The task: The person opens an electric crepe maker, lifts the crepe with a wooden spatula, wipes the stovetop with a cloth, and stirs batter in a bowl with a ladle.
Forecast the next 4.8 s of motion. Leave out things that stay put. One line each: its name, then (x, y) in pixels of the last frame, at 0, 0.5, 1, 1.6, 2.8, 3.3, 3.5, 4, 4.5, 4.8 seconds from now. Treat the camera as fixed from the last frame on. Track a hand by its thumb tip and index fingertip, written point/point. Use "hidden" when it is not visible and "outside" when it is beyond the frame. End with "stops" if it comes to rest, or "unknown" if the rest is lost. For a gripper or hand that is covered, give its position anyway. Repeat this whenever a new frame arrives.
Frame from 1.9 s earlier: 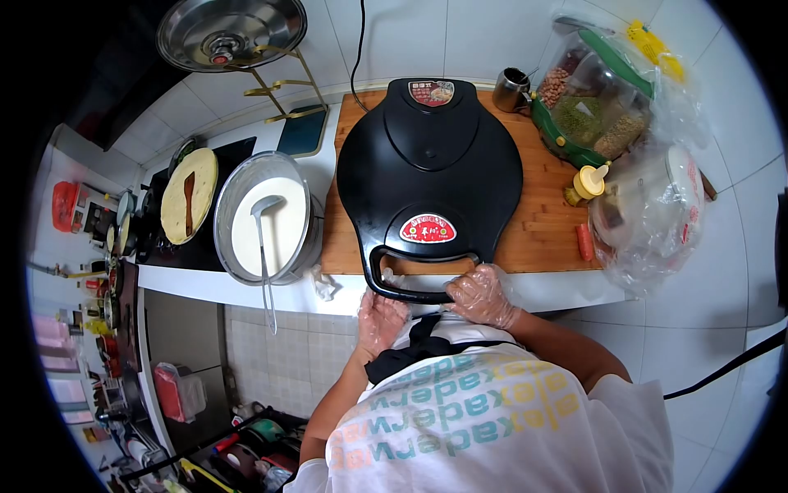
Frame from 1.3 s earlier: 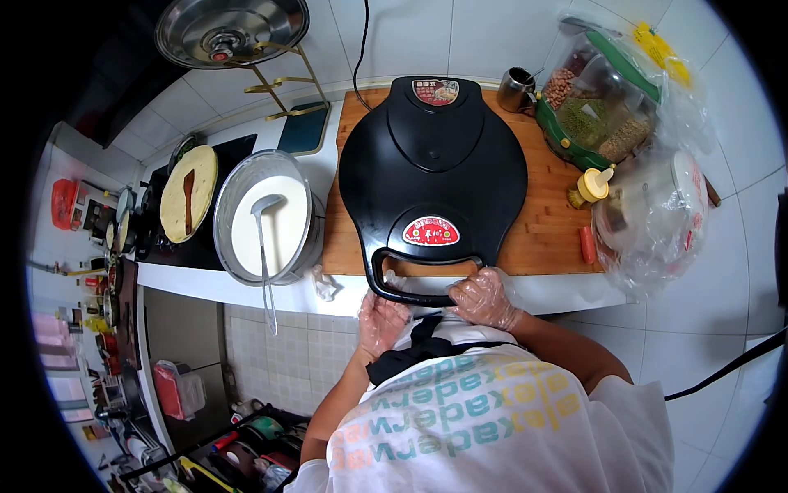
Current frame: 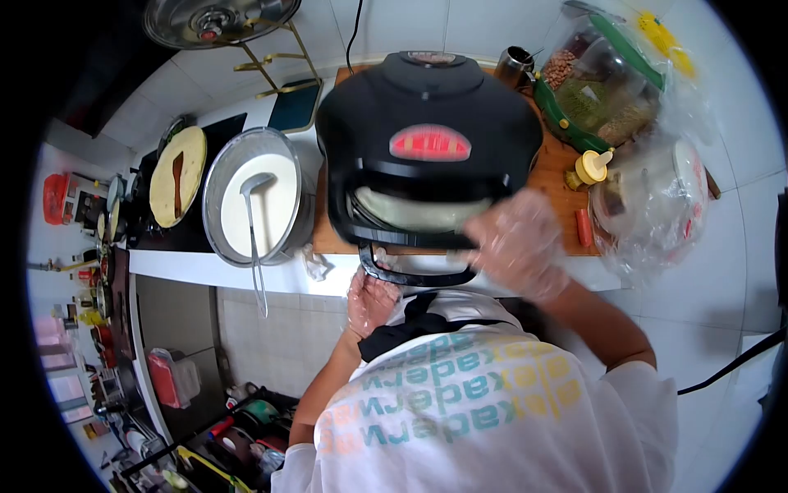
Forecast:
black crepe maker lid: (430, 129) (441, 62) (449, 16) (438, 12) (408, 32) stops
wooden spatula: (177, 182) (177, 182) (177, 182) (177, 182) (167, 178) (268, 134) (442, 180) (562, 222) (539, 216) (526, 214)
pale thin crepe: (421, 210) (421, 210) (421, 210) (421, 210) (421, 210) (421, 210) (421, 210) (436, 158) (438, 156) (432, 157)

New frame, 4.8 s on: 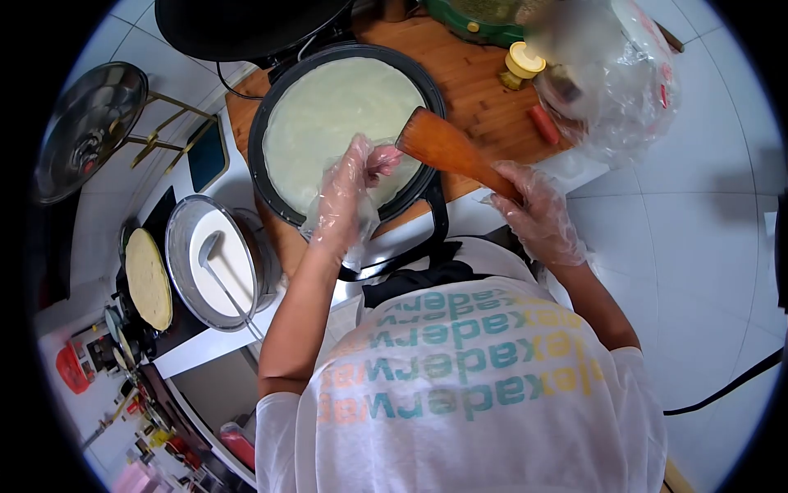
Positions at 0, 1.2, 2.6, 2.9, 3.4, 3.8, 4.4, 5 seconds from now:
wooden spatula: (462, 157) (426, 158) (402, 126) (409, 129) (407, 113) (422, 71) (442, 100) (472, 112)
pale thin crepe: (343, 132) (343, 132) (332, 111) (337, 131) (330, 121) (364, 36) (357, 127) (355, 123)
left hand: (372, 145)/(391, 151) (372, 173)/(369, 172) (377, 138)/(368, 133) (399, 196)/(388, 185) (393, 161)/(383, 139) (388, 190)/(380, 172) (350, 148)/(329, 121) (378, 182)/(372, 160)
right hand: (502, 199)/(500, 170) (460, 136)/(457, 127) (432, 142)/(437, 132) (409, 147)/(416, 141) (412, 126)/(411, 114) (440, 91)/(427, 74) (480, 134)/(481, 117) (520, 149)/(519, 120)

